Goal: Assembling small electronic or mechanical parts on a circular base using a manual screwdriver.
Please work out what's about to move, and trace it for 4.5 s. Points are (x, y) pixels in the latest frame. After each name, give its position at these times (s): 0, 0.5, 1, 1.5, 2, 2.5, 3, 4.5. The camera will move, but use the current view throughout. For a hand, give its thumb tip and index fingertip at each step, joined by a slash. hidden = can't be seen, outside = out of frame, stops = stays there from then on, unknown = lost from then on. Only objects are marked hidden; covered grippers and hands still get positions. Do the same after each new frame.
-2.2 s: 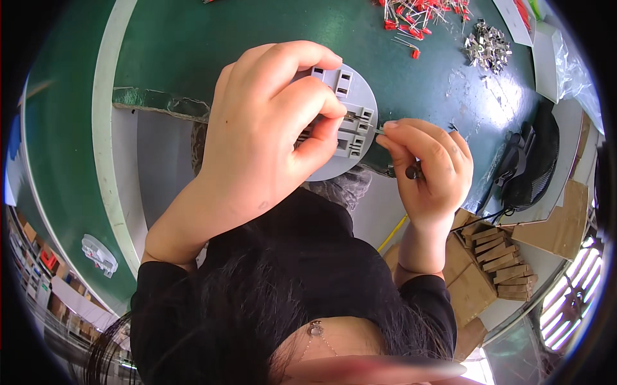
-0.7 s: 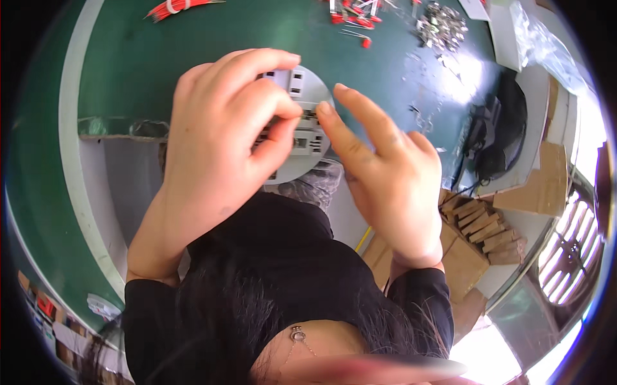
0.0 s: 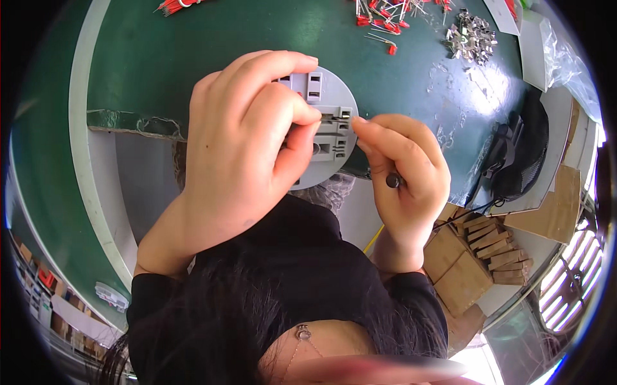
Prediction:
small screwdriver: (394, 180) (397, 171) (388, 170) (363, 171) (379, 168) (401, 164) (352, 143) (340, 110)
round gray plastic base: (310, 128) (316, 119) (319, 117) (320, 117) (311, 130) (313, 128) (318, 114) (313, 111)
small metal clip: (395, 127) (362, 132) (353, 128) (332, 116) (336, 111) (336, 119) (331, 119) (342, 113)
left hand: (295, 118)/(299, 113) (293, 121)/(297, 118) (293, 120)/(300, 114) (293, 123)/(301, 115) (301, 112)/(306, 109) (300, 118)/(304, 116) (299, 146)/(304, 119) (297, 183)/(327, 111)
right hand: (359, 138)/(363, 126) (349, 140)/(375, 134) (345, 139)/(369, 135) (369, 131)/(364, 121) (383, 147)/(368, 129) (531, 324)/(470, 273) (465, 327)/(419, 225) (557, 223)/(440, 121)

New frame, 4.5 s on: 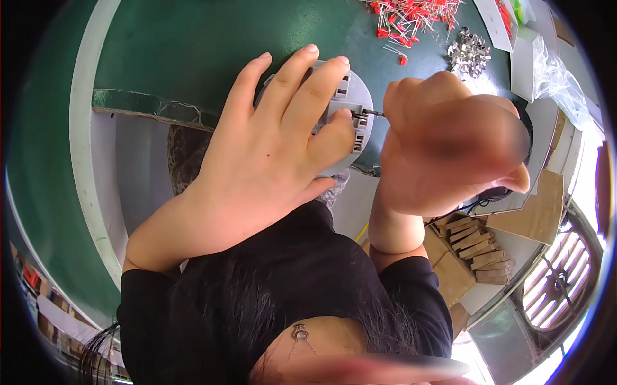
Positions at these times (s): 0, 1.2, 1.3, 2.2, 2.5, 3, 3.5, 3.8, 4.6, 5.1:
small screwdriver: (378, 114) (456, 195) (465, 184) (483, 116) (480, 118) (396, 167) (388, 193) (400, 193) (393, 158) (390, 162)
round gray plastic base: (337, 111) (71, 256) stops
round gray plastic base: hidden hidden hidden (305, 103) (305, 103) (305, 103) (306, 108) (312, 107) (322, 108) (323, 108)
red component with wire leads: hidden hidden hidden hidden hidden (326, 85) (323, 103) (329, 102) (340, 108) (341, 110)
right hand: (540, 202)/(453, 128) (433, 170)/(440, 163) (453, 155)/(456, 150) (472, 91)/(477, 88) (472, 91)/(477, 87) (391, 124)/(393, 113) (357, 159)/(366, 140) (362, 148)/(381, 140) (356, 119)/(375, 108) (357, 122)/(369, 104)

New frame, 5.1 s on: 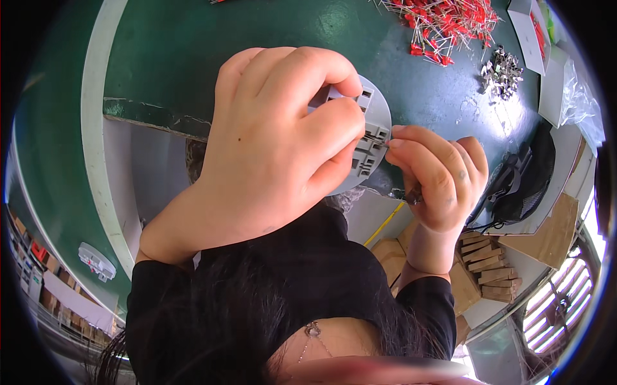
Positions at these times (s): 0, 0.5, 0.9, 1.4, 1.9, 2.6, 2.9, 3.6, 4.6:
small screwdriver: (414, 196) (391, 182) (505, 133) (469, 186) (457, 203) (417, 191) (414, 191) (402, 177) (408, 160)
round gray plastic base: (353, 135) (354, 132) (344, 136) (339, 136) (345, 136) (357, 141) (360, 140) (366, 142) (375, 143)
red component with wire leads: (371, 139) (366, 128) (361, 130) (353, 136) (361, 134) (366, 138) (366, 140) hidden hidden
small metal clip: hidden hidden hidden (445, 131) (424, 137) (389, 147) (385, 150) (381, 137) (386, 132)
left hand: (324, 134)/(345, 130) (324, 127)/(344, 123) (326, 124)/(341, 123) (322, 133)/(334, 130) (325, 131)/(339, 128) (332, 132)/(342, 132) (330, 133)/(340, 134) (335, 133)/(347, 130) (345, 126)/(355, 128)
right hand: (385, 149)/(400, 136) (395, 160)/(385, 136) (489, 118)/(493, 82) (457, 147)/(463, 132) (428, 149)/(440, 136) (387, 155)/(405, 160) (379, 156)/(398, 160) (405, 164)/(408, 150) (425, 157)/(408, 138)

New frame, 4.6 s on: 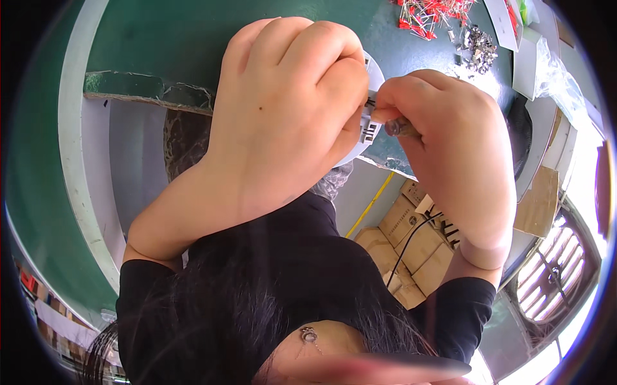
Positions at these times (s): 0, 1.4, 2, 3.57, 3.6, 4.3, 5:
small screwdriver: (396, 127) (395, 120) (403, 122) outside outside outside (421, 81)
round gray plastic base: (364, 108) (345, 100) (339, 103) hidden hidden hidden hidden
single red-sleeved wire: hidden hidden hidden hidden hidden outside (357, 36)
left hand: (331, 97)/(344, 94) (321, 139)/(346, 105) (304, 170)/(351, 105) outside outside outside (348, 56)/(344, 41)
right hand: (412, 123)/(395, 104) (501, 273)/(458, 181) (527, 246)/(482, 172) outside outside outside (367, 50)/(382, 19)

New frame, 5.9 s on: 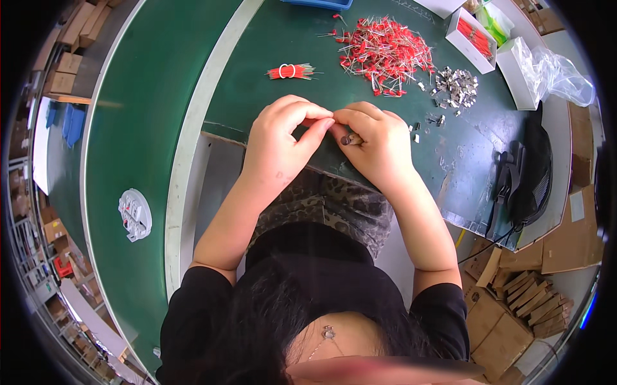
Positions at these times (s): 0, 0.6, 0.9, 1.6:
small screwdriver: (351, 140) (393, 128) stops
single red-sleeved wire: (333, 117) (358, 105) (365, 97) hidden
left hand: (328, 123)/(325, 112) (354, 103)/(357, 98) (355, 89)/(357, 85) (370, 89)/(376, 84)
right hand: (335, 129)/(335, 118) (350, 120)/(351, 111) (359, 108)/(366, 101) (371, 106)/(379, 99)

